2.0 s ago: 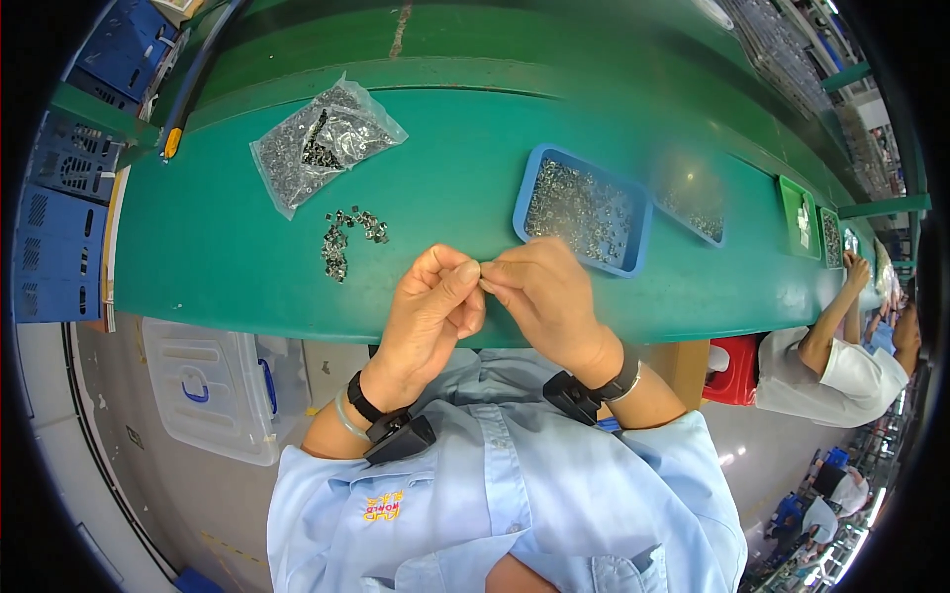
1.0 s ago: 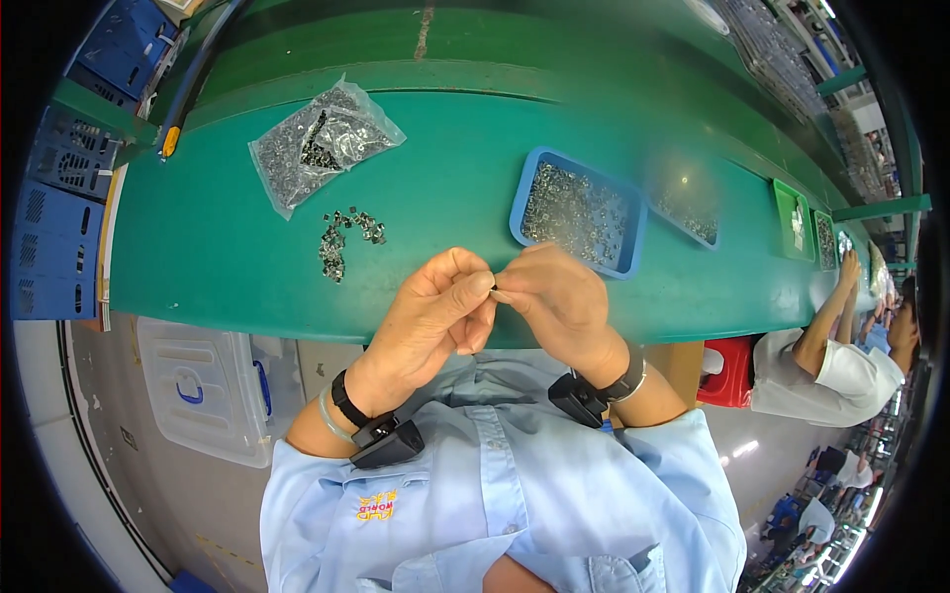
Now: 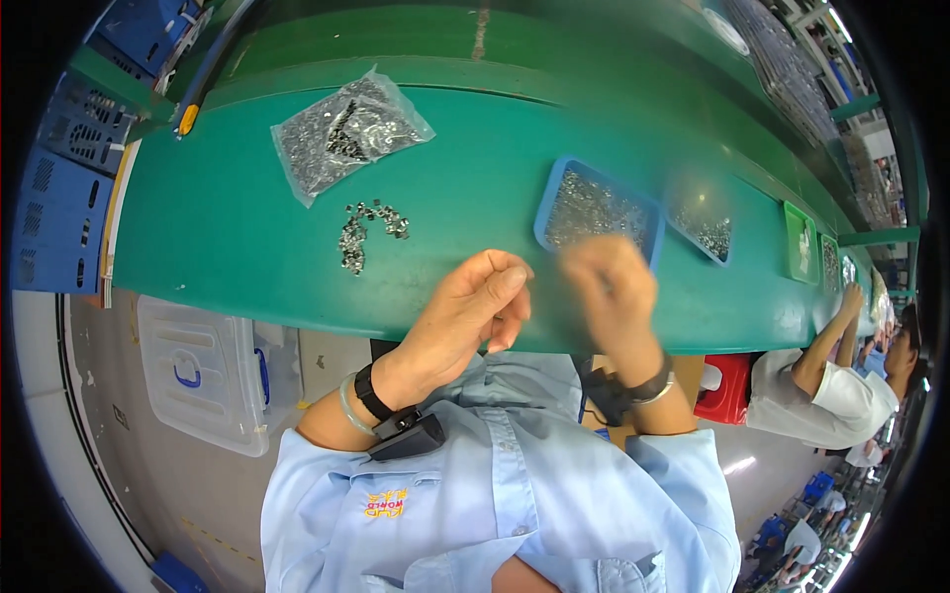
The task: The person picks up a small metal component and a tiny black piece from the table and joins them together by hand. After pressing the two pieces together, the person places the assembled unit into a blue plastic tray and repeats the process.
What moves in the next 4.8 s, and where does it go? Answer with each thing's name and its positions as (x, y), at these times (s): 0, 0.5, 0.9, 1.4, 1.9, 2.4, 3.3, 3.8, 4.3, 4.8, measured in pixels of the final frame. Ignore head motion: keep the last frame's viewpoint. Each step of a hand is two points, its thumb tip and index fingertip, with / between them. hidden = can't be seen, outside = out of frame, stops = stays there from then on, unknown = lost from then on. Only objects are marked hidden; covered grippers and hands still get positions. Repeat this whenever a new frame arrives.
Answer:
small dark metal component: hidden (409, 222) (437, 229) (485, 263) (509, 273) (515, 285) (529, 294) (521, 295) (529, 287) hidden
left hand: (510, 274)/(521, 279) (412, 282)/(427, 283) (410, 264)/(425, 262) (469, 261)/(481, 268) (494, 272)/(501, 279) (502, 272)/(508, 283) (504, 277)/(526, 283) (506, 278)/(508, 289) (519, 272)/(520, 288) (462, 270)/(474, 273)
right hand: (570, 263)/(577, 256) (438, 220)/(427, 208) (450, 236)/(447, 222) (498, 275)/(498, 256) (516, 283)/(522, 269) (518, 295)/(526, 284) (531, 300)/(541, 288) (518, 301)/(529, 288) (524, 295)/(534, 286) (562, 201)/(562, 189)

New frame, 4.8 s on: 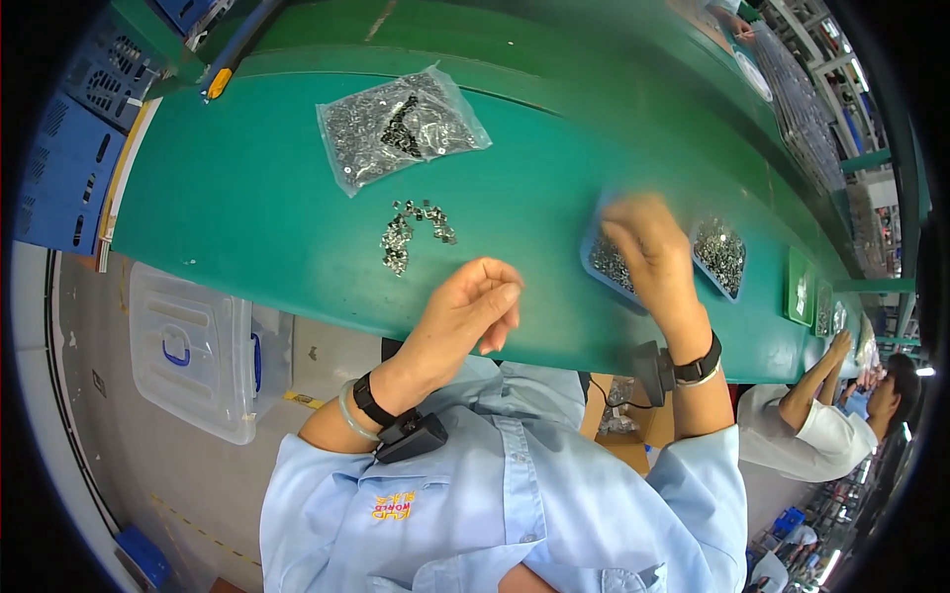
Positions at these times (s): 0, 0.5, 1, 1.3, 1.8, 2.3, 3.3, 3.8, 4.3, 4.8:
small dark metal component: hidden (424, 200) (498, 263) (532, 280) (542, 285) (551, 289) (574, 303) stops
left hand: (511, 282)/(519, 286) (458, 274)/(473, 276) (479, 253)/(501, 260) (517, 264)/(532, 282) (534, 266)/(541, 286) (539, 271)/(548, 286) (558, 286)/(565, 302) (562, 286)/(565, 303) (567, 282)/(566, 298) unknown
right hand: (609, 227)/(611, 215) (438, 199)/(439, 188) (507, 280)/(513, 255) (543, 298)/(553, 273) (549, 298)/(561, 283) (556, 301)/(568, 289) (572, 314)/(585, 303) stops

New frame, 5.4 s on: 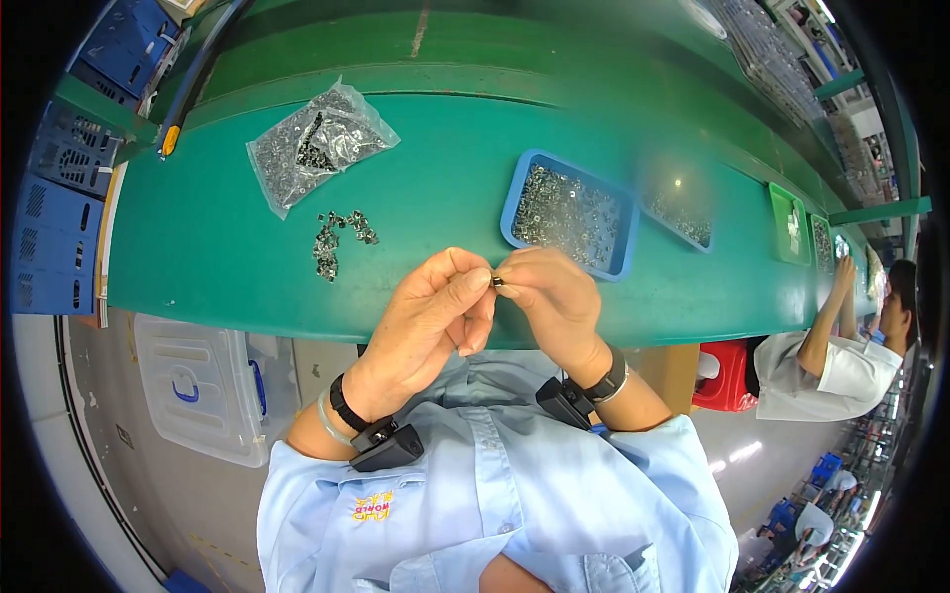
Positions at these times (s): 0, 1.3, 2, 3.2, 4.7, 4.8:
small dark metal component: hidden (385, 242) (439, 271) (468, 271) (478, 281) (480, 280)
left hand: (475, 268)/(484, 280) (354, 286)/(371, 281) (425, 267)/(441, 266) (450, 265)/(457, 269) (456, 262)/(466, 277) (461, 266)/(471, 279)
right hand: (500, 290)/(503, 278) (396, 249)/(394, 232) (457, 279)/(444, 256) (477, 282)/(480, 269) (483, 292)/(489, 280) (484, 293)/(492, 279)

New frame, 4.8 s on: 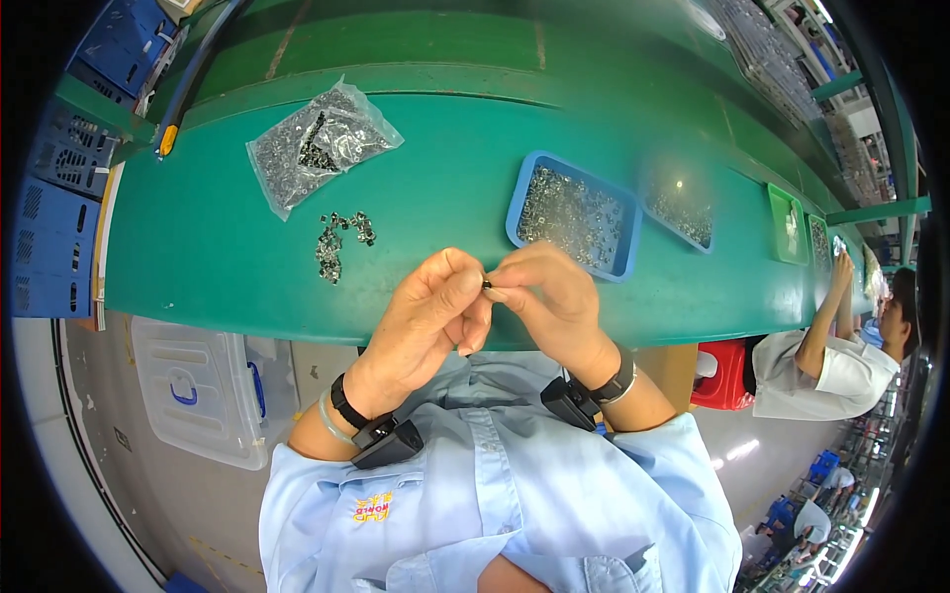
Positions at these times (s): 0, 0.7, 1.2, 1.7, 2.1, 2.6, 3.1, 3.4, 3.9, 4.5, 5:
small dark metal component: hidden hidden (377, 246) (426, 282) (470, 279) (475, 293) (484, 292) (491, 300) (488, 302) (497, 297) hidden
left hand: (468, 269)/(477, 282) (406, 291)/(420, 294) (348, 287)/(365, 286) (408, 274)/(427, 279) (451, 271)/(466, 279) (460, 281)/(469, 290) (466, 282)/(476, 290) (467, 289)/(486, 293) (473, 289)/(477, 297) (480, 288)/(485, 295) (446, 282)/(458, 281)
right hand: (491, 295)/(498, 282) (502, 220)/(505, 208) (388, 255)/(390, 241) (438, 294)/(438, 276) (478, 293)/(482, 276) (488, 307)/(488, 293) (492, 303)/(497, 291) (496, 306)/(504, 295) (492, 309)/(499, 297) (496, 305)/(505, 292) (569, 228)/(571, 218)

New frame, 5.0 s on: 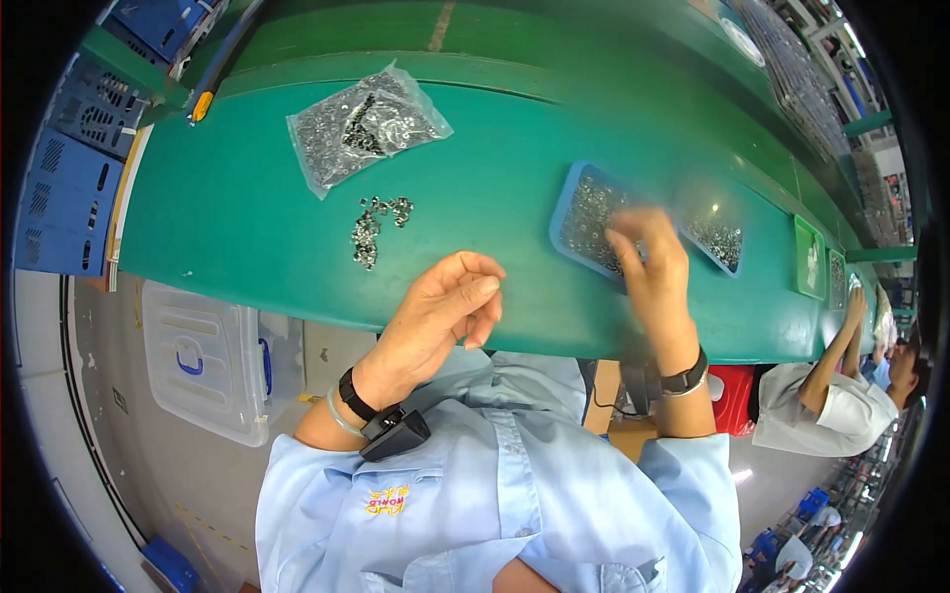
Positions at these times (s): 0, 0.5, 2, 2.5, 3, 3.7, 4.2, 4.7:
small dark metal component: hidden (411, 205) (459, 259) (484, 280) (503, 281) (533, 289) stops
left hand: (486, 280)/(497, 279) (417, 274)/(435, 263) (439, 258)/(456, 255) (470, 271)/(481, 272) (485, 270)/(499, 274) (519, 275)/(527, 284) stops
right hand: (609, 238)/(613, 228) (428, 207)/(420, 197) (470, 267)/(469, 247) (497, 289)/(499, 270) (510, 292)/(515, 280) (535, 298)/(546, 286) stops

